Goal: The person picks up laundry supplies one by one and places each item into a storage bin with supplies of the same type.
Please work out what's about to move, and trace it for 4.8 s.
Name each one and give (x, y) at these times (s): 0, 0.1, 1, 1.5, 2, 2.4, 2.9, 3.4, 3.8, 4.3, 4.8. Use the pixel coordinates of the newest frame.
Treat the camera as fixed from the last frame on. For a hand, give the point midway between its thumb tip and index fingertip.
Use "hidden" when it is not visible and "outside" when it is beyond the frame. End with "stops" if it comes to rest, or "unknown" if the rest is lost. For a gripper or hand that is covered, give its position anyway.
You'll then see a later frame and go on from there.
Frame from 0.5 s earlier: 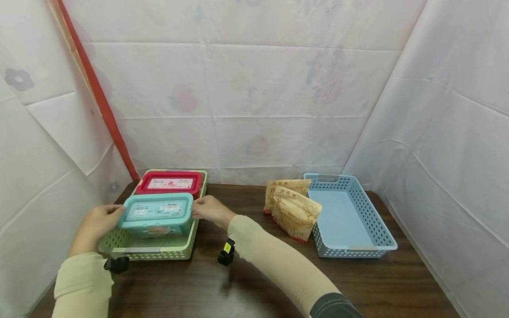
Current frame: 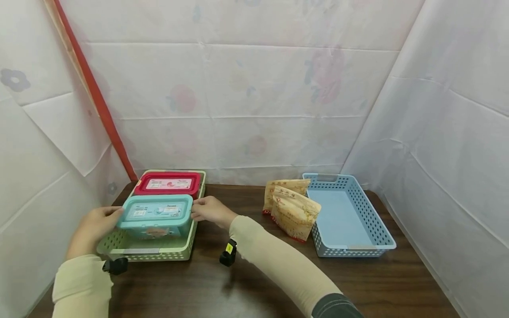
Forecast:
left hand: (110, 209) (110, 209) (111, 209) (123, 203) (144, 203) (155, 207) (168, 213) (182, 216) (201, 223) (224, 231) (236, 227)
right hand: (182, 206) (183, 207) (185, 207) (191, 210) (203, 217) (210, 220) (233, 224) (250, 229) (264, 230) (280, 232) (289, 229)

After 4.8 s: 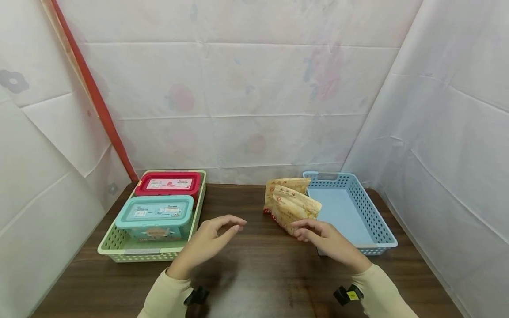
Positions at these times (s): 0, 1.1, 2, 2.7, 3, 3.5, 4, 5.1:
left hand: (236, 226) (252, 205) (263, 194) (269, 193) (267, 194) (266, 196) (266, 197) (269, 192)
right hand: (289, 228) (318, 218) (317, 215) (312, 216) (311, 215) (308, 215) (308, 215) (318, 203)

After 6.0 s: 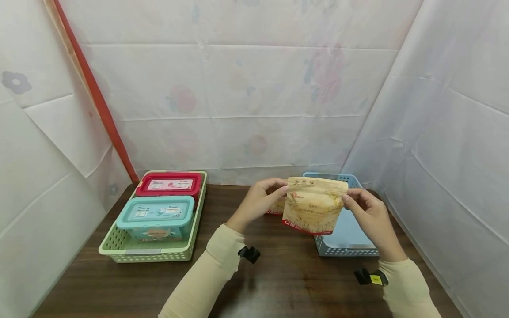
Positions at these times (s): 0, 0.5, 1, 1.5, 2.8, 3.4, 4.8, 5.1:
yellow pouch with red trim: (314, 206) (328, 203) (340, 199) (343, 196) (339, 187) (338, 189) stops
left hand: (284, 188) (298, 187) (311, 184) (317, 181) (317, 175) (316, 177) stops
right hand: (338, 196) (352, 193) (364, 187) (364, 183) (359, 177) (358, 178) (354, 181) (354, 181)

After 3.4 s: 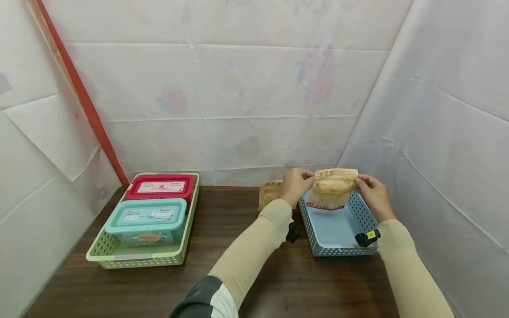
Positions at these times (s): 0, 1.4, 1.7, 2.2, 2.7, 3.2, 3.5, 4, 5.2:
right hand: (351, 178) (347, 181) (347, 181) (349, 181) (348, 181) (347, 187) (344, 187) (344, 182) (342, 183)

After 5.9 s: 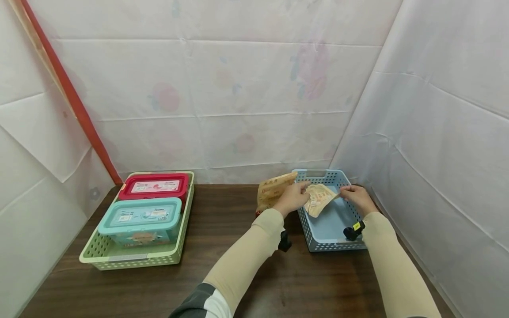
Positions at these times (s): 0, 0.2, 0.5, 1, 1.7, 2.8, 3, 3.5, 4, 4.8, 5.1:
yellow pouch with red trim: (319, 199) (319, 199) (317, 199) (316, 199) (322, 187) (325, 182) (325, 182) (323, 184) (319, 180) (314, 179) (314, 179)
right hand: (334, 192) (333, 201) (332, 205) (330, 208) (333, 183) (335, 178) (332, 182) (330, 184) (328, 181) stops

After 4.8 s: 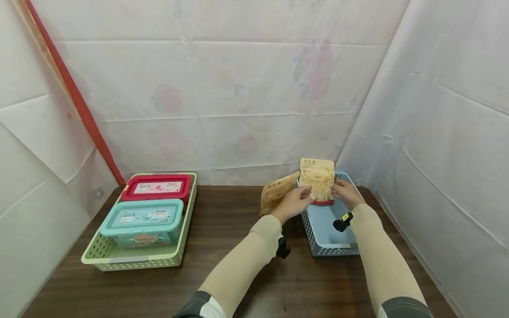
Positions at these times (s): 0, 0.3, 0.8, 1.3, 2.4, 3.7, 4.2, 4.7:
yellow pouch with red trim: (277, 193) (277, 193) (277, 193) (277, 193) (279, 196) (277, 196) (279, 190) (289, 182)
left hand: (306, 192) (304, 197) (283, 199) (263, 198) (256, 194) (252, 188) (253, 180) (263, 171)
right hand: (329, 183) (329, 184) (318, 179) (307, 180) (290, 182) (290, 185) (293, 176) (306, 167)

